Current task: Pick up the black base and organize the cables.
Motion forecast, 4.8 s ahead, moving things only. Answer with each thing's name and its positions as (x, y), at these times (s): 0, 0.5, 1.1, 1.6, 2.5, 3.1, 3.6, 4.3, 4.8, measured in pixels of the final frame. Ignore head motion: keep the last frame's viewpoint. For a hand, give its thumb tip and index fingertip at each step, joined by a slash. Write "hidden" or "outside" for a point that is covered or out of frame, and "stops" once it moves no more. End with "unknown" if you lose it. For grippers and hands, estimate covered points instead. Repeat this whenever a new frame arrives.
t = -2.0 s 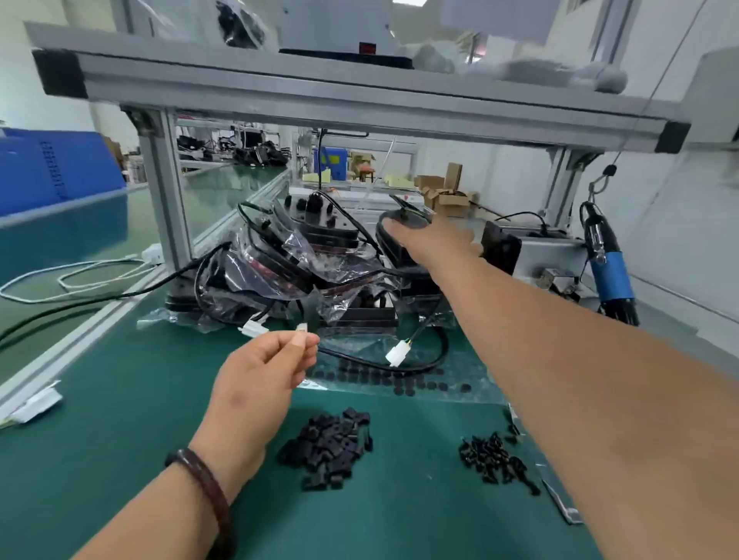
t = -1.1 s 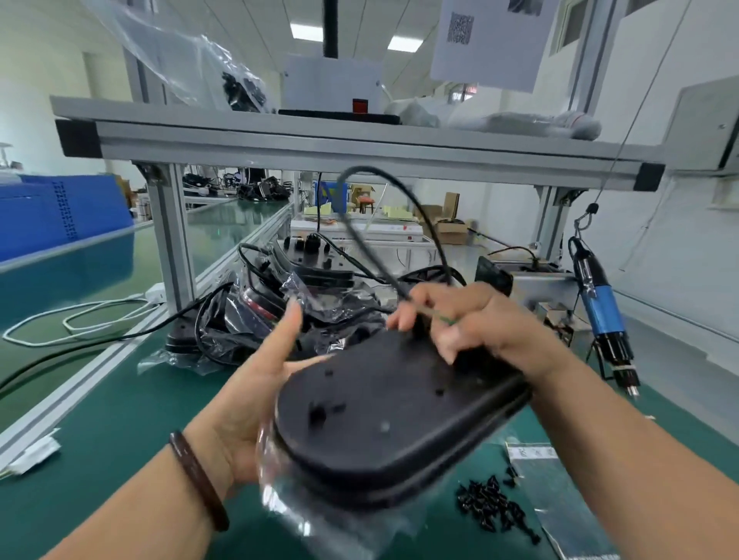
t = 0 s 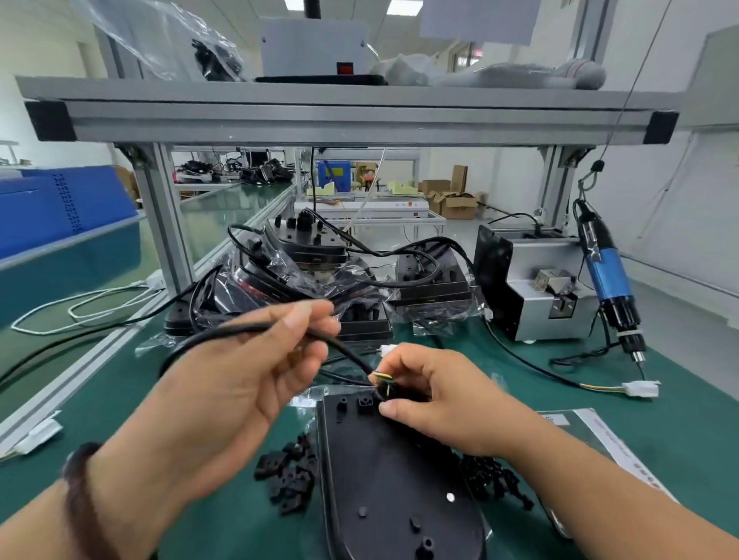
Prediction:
black oval base: (395, 485) (380, 452) stops
black cable with white connector: (231, 330) (272, 287) (374, 185) (330, 339) (243, 444) (232, 397) (242, 402) (319, 344) (336, 344)
left hand: (311, 320)/(332, 314) (392, 293)/(406, 300) (420, 294)/(435, 335) (363, 189)/(388, 184) (324, 214)/(336, 196) (309, 248)/(319, 244) (315, 264)/(317, 224) (361, 377)/(376, 380) (386, 400)/(409, 410)
right hand: (379, 404)/(375, 385) (375, 364)/(384, 393) (402, 197)/(397, 205) (347, 170)/(357, 181) (342, 211)/(339, 216) (477, 210)/(476, 223) (475, 245)/(468, 245) (377, 375)/(368, 386) (383, 357)/(379, 424)

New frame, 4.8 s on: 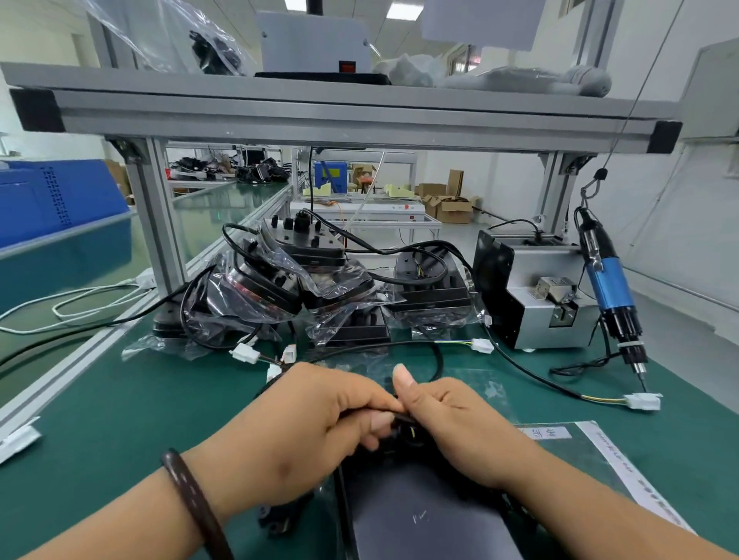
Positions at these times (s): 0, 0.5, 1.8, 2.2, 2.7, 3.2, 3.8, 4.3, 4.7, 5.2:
black cable with white connector: (335, 352) hidden hidden (306, 368) (311, 373) (310, 372) (310, 374) (326, 370) (332, 370) (335, 371)
small black cable clip: hidden hidden hidden (360, 387) (361, 395) (363, 401) (363, 410) (364, 429) (367, 423) (361, 425)

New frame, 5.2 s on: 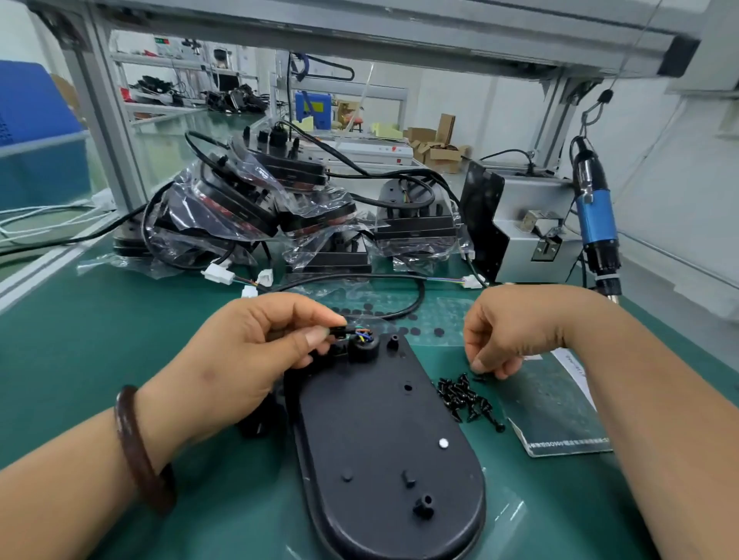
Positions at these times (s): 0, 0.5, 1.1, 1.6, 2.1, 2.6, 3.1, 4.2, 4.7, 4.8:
black cable with white connector: (312, 281) (306, 341) (307, 339) (314, 335) (305, 280) (306, 279) (318, 321) (319, 285) (261, 298) (229, 304)
small black cable clip: (338, 335) (345, 338) (346, 334) (349, 330) (345, 328) (340, 326) (339, 317) (327, 328) (325, 338) (327, 335)
left hand: (325, 334)/(348, 328) (351, 359)/(340, 309) (354, 347)/(329, 309) (351, 344)/(328, 310) (350, 343)/(338, 321) (350, 325)/(343, 326) (313, 323)/(341, 315) (315, 326)/(326, 328) (338, 358)/(339, 314) (351, 357)/(346, 293)
right hand: (472, 368)/(475, 366) (367, 300)/(368, 301) (342, 320)/(344, 323) (342, 303)/(345, 314) (340, 322)/(349, 327) (344, 329)/(346, 327) (339, 319)/(340, 313) (334, 333)/(330, 333) (340, 344)/(347, 350) (347, 345)/(349, 352)

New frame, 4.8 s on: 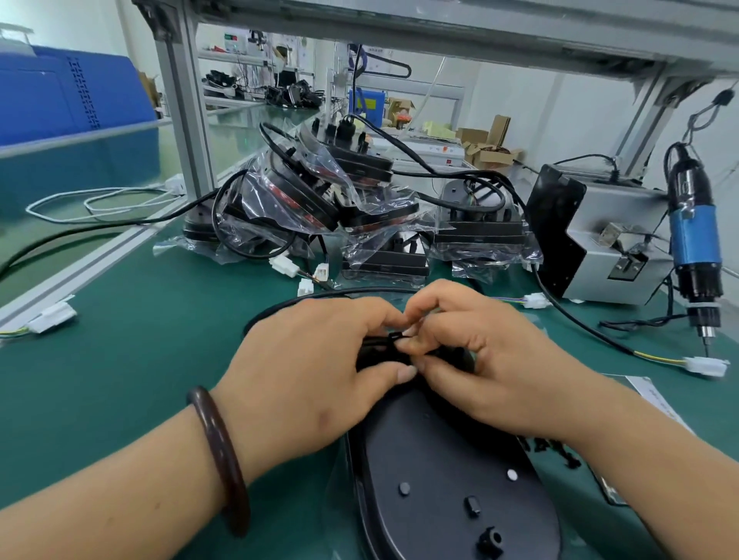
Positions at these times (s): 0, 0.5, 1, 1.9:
black cable with white connector: (300, 299) (350, 284) (369, 282) (403, 279)
blue and black electric screwdriver: (694, 236) (694, 236) (694, 236) (702, 218)
small black cable clip: (394, 341) hidden hidden (409, 345)
left hand: (423, 368)/(418, 298) (414, 361)/(417, 323) (408, 363)/(416, 340) (416, 373)/(412, 330)
right hand: (412, 353)/(413, 360) (428, 353)/(399, 359) (430, 352)/(403, 354) (664, 221)/(679, 244)

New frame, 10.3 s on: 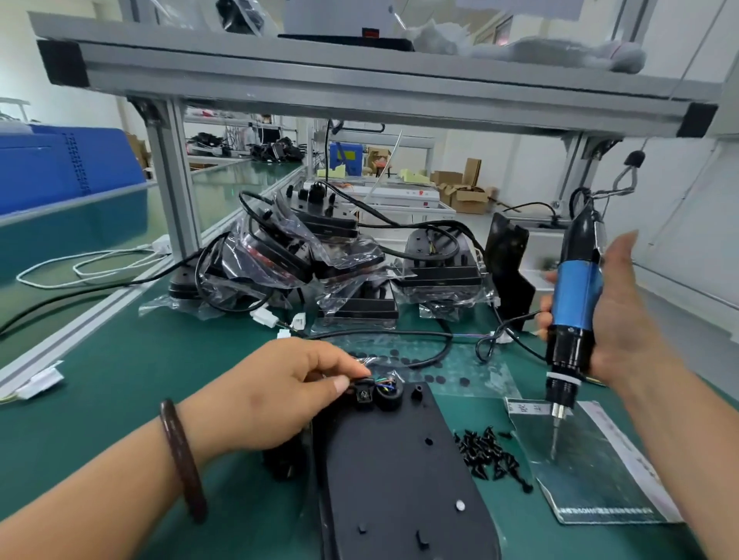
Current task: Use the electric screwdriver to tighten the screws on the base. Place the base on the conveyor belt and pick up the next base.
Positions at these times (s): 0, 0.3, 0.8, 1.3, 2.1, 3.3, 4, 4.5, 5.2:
black cable with white connector: (335, 335) (337, 334) (334, 335) (332, 400) stops
blue and black electric screwdriver: (575, 296) (579, 302) (581, 312) (624, 324) stops
clear sheet of black adhesive dots: (410, 365) (410, 365) (410, 365) (410, 365) (385, 352) (386, 356) stops
left hand: (347, 375)/(372, 375) (377, 389)/(376, 388) (375, 392)/(376, 377) (331, 329)/(334, 336) (378, 366)/(362, 326) (383, 346)/(380, 342) (384, 334)/(382, 342) (380, 339)/(378, 343) (382, 340)/(375, 342)
right hand: (632, 234)/(545, 278) (632, 236)/(546, 280) (617, 249)/(552, 300) (439, 351)/(436, 356) (380, 375)/(402, 323) (388, 337)/(383, 328) (384, 336)/(382, 330) (383, 335)/(382, 331) (381, 337)/(381, 321)

